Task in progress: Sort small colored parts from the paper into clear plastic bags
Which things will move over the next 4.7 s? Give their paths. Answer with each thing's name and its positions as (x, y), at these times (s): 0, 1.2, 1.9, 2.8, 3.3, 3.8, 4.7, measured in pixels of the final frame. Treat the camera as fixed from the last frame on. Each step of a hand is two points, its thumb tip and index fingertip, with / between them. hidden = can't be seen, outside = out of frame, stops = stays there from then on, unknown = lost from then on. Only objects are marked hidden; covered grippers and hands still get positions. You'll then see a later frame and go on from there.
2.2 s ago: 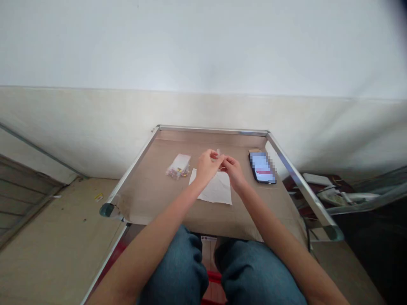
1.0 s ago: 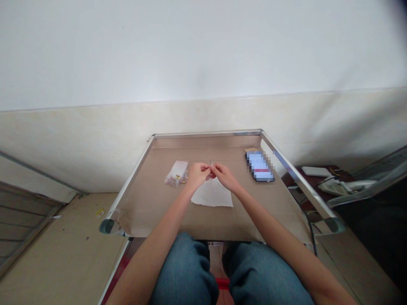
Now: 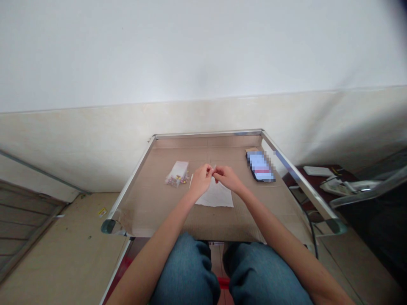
clear plastic bag: (212, 170) (212, 176) (211, 167) (207, 170) (207, 172) (208, 173) (205, 178)
left hand: (213, 170)/(213, 173) (207, 177)/(206, 178) (200, 163)/(208, 167) (203, 168)/(206, 170) (204, 169)/(204, 177) (205, 170)/(206, 178) (205, 166)/(206, 171)
right hand: (213, 173)/(214, 179) (217, 172)/(220, 175) (220, 162)/(219, 163) (216, 165)/(216, 169) (212, 169)/(211, 172) (213, 167)/(211, 171) (212, 172)/(210, 172)

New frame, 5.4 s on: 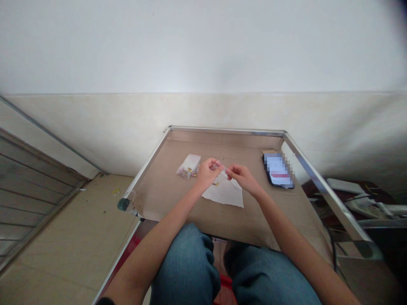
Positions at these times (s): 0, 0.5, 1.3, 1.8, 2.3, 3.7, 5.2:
clear plastic bag: (219, 175) (220, 175) (212, 154) (197, 159) hidden hidden hidden
stack of clear bags with colored parts: (189, 166) (189, 166) (193, 162) (179, 161) (191, 167) stops
clear plastic bag: hidden hidden hidden hidden hidden (202, 157) (227, 169)
left hand: (223, 166)/(220, 165) (224, 168)/(218, 162) (201, 167)/(192, 157) (179, 157)/(180, 162) unknown
right hand: (226, 170)/(229, 177) (226, 170)/(226, 175) (217, 149)/(218, 154) (202, 151)/(201, 155) (201, 155)/(201, 155) (210, 154)/(210, 158) (229, 168)/(227, 174)

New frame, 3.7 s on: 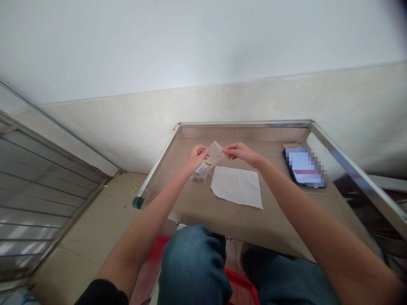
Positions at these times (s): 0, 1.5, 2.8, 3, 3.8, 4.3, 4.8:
clear plastic bag: (214, 153) (243, 166) (248, 161) (246, 161) (241, 158) (240, 161) (233, 164)
left hand: (207, 150)/(206, 150) (246, 169)/(246, 173) (239, 164)/(240, 164) (236, 162)/(236, 162) (233, 151)/(234, 157) (236, 156)/(234, 152) (231, 160)/(227, 155)
right hand: (222, 150)/(222, 155) (245, 164)/(242, 172) (261, 159)/(263, 168) (261, 157)/(260, 160) (252, 155)/(243, 157) (247, 159)/(243, 165) (244, 160)/(245, 169)

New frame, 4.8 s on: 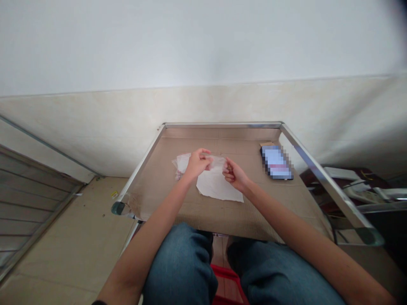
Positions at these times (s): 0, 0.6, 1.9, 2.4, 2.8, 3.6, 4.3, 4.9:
clear plastic bag: (217, 163) (183, 155) (212, 154) stops
clear plastic bag: hidden hidden hidden hidden hidden (182, 161) (220, 161) (223, 165)
left hand: (215, 159)/(211, 154) (176, 161)/(171, 157) (208, 161)/(204, 151) (202, 160)/(200, 150) (195, 169)/(184, 159) (178, 162)/(178, 157) (222, 154)/(221, 154) (224, 157)/(225, 162)
right hand: (226, 158)/(228, 167) (215, 172)/(222, 179) (215, 177)/(218, 178) (215, 177)/(218, 178) (218, 173)/(221, 176) (223, 167)/(225, 173) (228, 159)/(227, 166) (223, 163)/(219, 164)

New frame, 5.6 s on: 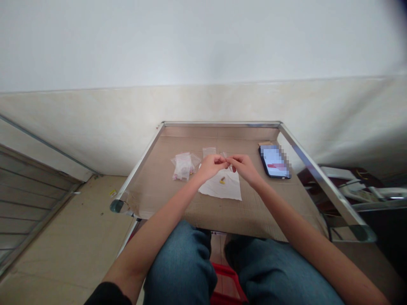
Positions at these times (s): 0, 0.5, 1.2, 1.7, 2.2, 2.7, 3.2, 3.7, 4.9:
clear plastic bag: (226, 162) (225, 164) (224, 160) (227, 156) (227, 156) (230, 155) (231, 155) (227, 158) (217, 148)
left hand: (230, 163)/(227, 167) (226, 162)/(225, 168) (220, 159)/(219, 162) (214, 149)/(217, 153) (216, 155)/(216, 152) (223, 151)/(224, 150) (229, 155)/(227, 148) (219, 155)/(223, 154) (210, 146)/(212, 142)
right hand: (227, 159)/(225, 166) (227, 160)/(228, 168) (229, 160)/(227, 157) (230, 152)/(223, 158) (235, 151)/(227, 153) (239, 150)/(232, 158) (238, 151)/(236, 161) (234, 154)/(237, 164) (207, 174)/(209, 174)

